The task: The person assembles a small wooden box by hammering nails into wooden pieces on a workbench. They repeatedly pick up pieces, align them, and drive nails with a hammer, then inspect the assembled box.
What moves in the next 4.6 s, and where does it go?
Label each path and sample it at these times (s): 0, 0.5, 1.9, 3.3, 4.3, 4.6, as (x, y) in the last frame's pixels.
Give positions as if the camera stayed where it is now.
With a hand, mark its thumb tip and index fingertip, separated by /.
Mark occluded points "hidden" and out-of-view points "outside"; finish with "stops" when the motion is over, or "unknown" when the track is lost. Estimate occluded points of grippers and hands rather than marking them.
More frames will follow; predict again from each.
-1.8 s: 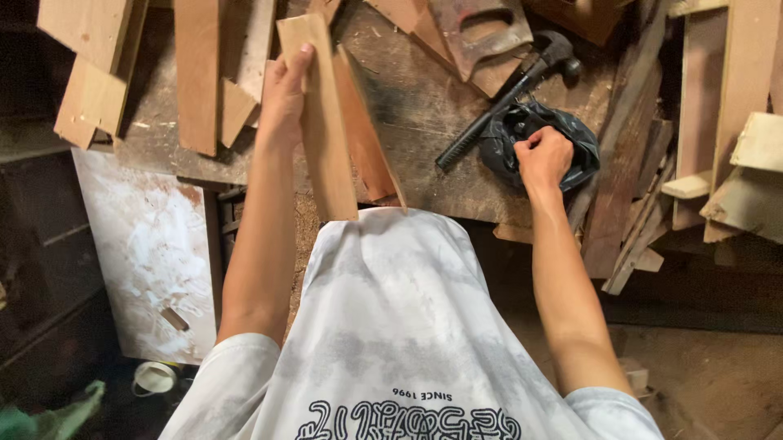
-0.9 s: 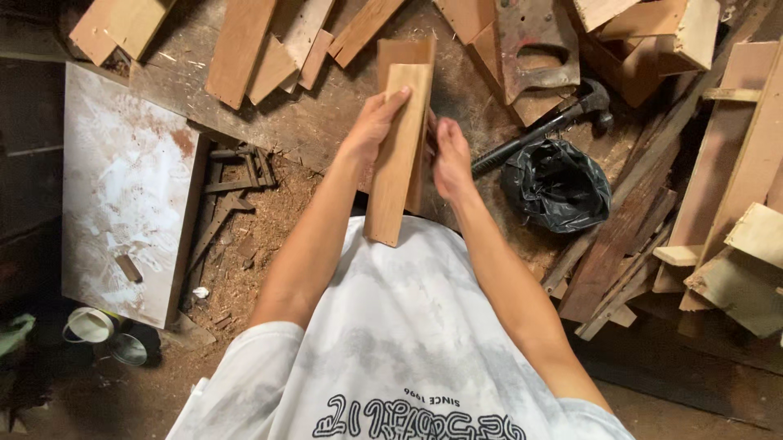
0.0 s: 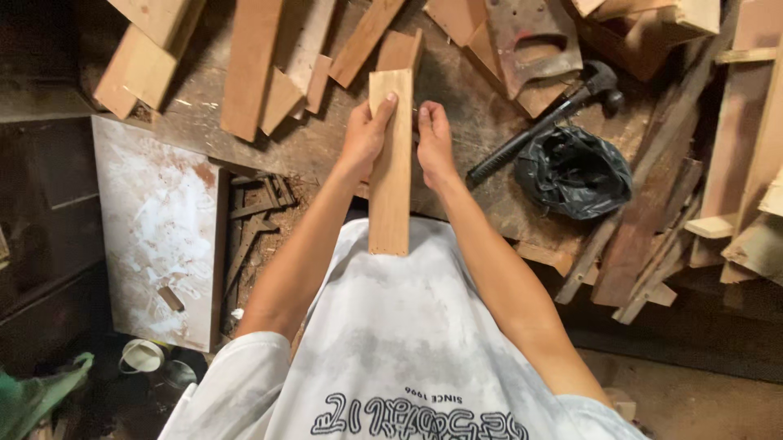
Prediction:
light wooden plank: (390, 163) (374, 112) (363, 142) (353, 120) (375, 117) (392, 120)
left hand: (391, 100)/(399, 108) (384, 45)/(390, 54) (369, 76)/(376, 86) (347, 46)/(358, 52) (380, 48)/(387, 55) (402, 47)/(409, 54)
right hand: (422, 110)/(414, 113) (450, 94)/(452, 100) (464, 41)/(464, 46) (428, 78)/(436, 63) (440, 126)/(443, 124) (440, 139)/(450, 120)

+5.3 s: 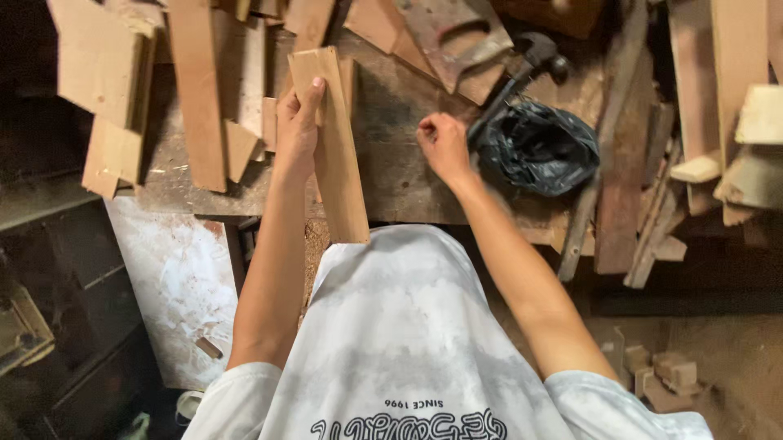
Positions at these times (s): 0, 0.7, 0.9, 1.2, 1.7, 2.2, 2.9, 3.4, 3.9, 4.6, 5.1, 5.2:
black claw hammer: (504, 97) (504, 97) (504, 97) (504, 97) (504, 97) (504, 97) (504, 97) (504, 97) (504, 97) (504, 97) (498, 112) (502, 112)
small metal nail: hidden hidden hidden hidden (375, 78) (363, 77) (357, 78) (354, 73) (356, 73) (351, 72) hidden hidden
left hand: (317, 81)/(329, 83) (337, 91)/(341, 98) (349, 100)/(325, 73) (339, 97)/(317, 65) (334, 94)/(323, 67) (348, 104)/(332, 83) (354, 109)/(333, 90) (356, 112)/(335, 90) (356, 111)/(332, 88) (357, 111)/(335, 88) stops
right hand: (422, 126)/(425, 122) (419, 110)/(425, 108) (409, 106)/(410, 97) (391, 90)/(390, 86) (377, 79)/(378, 75) (365, 80)/(366, 75) (363, 80)/(363, 75) (359, 72)/(361, 68) (358, 71)/(360, 68) (355, 71)/(359, 68) (480, 112)/(508, 100) (475, 127)/(519, 110)

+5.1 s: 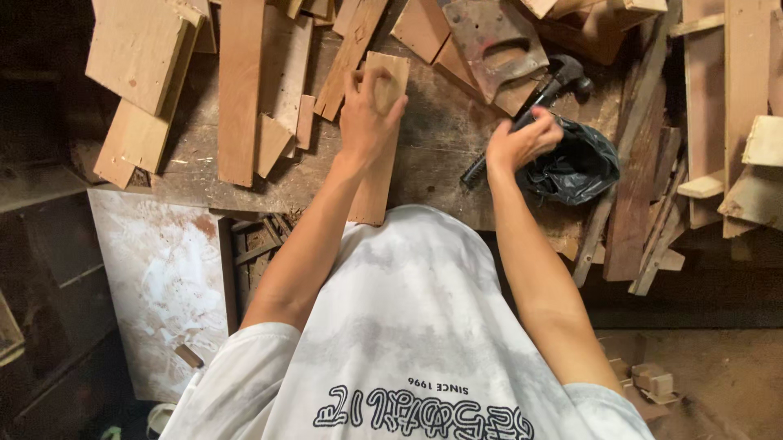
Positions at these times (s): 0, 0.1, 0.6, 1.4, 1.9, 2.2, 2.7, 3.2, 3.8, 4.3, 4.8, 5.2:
black claw hammer: (524, 117) (524, 119) (538, 123) (558, 100) (522, 111) (506, 119) (498, 118) (472, 125) (463, 115) (464, 124) (464, 122) (457, 127)
right hand: (506, 116)/(537, 105) (497, 131)/(541, 118) (528, 125)/(525, 128) (543, 89)/(543, 68) (510, 103)/(504, 86) (492, 108)/(488, 93) (473, 115)/(485, 91) (451, 116)/(457, 117) (446, 106)/(457, 103) (446, 112)/(457, 110) (447, 116)/(460, 114) (444, 126)/(459, 123)

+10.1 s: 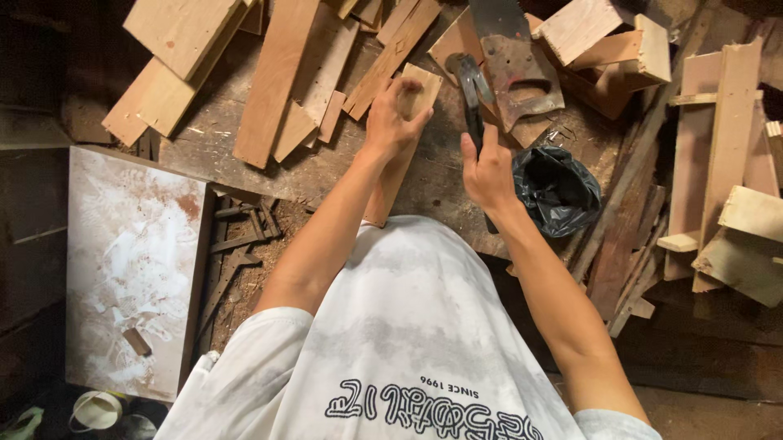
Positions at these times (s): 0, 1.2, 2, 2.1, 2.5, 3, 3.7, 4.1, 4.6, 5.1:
right hand: (465, 136)/(474, 124) (470, 132)/(475, 134) (469, 138)/(475, 148) (469, 138)/(474, 146) (457, 139)/(467, 135) (467, 140)/(478, 135) stops

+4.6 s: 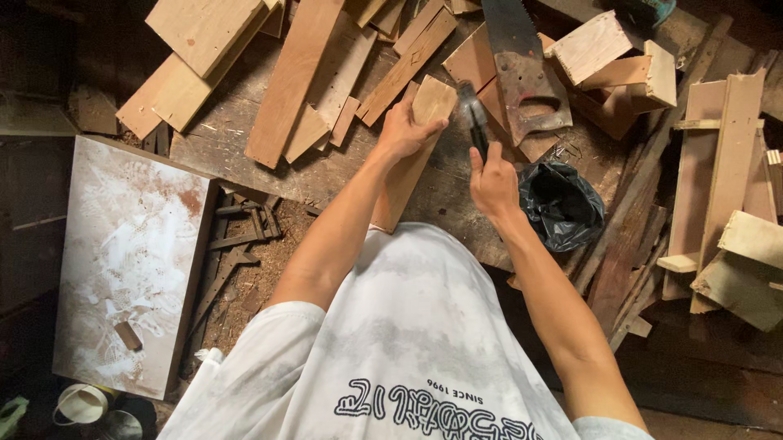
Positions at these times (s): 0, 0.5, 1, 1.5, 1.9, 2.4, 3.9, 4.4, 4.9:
light wooden plank: (410, 154) (410, 154) (407, 153) (404, 153) (403, 153) (401, 153) (400, 132) (409, 125) (409, 125)
black claw hammer: (483, 152) (487, 148) (483, 149) (478, 149) (480, 149) (484, 150) (470, 168) stops
black plastic bag: (560, 205) (560, 205) (560, 205) (560, 205) (560, 205) (560, 205) (560, 205) (595, 193) (571, 189)
left hand: (445, 123)/(423, 100) (444, 125)/(420, 98) (443, 122)/(423, 102) (443, 120)/(426, 101) (441, 121)/(426, 98) (439, 121)/(416, 110) (442, 147)/(414, 83) (545, 203)/(566, 188) (529, 207)/(535, 190)
right hand: (474, 149)/(486, 147) (478, 149)/(490, 145) (475, 146)/(486, 146) (473, 147)/(483, 149) (475, 146)/(485, 148) (483, 144)/(486, 152) (447, 172)/(454, 159) (570, 196)/(565, 190) (555, 195)/(558, 193)

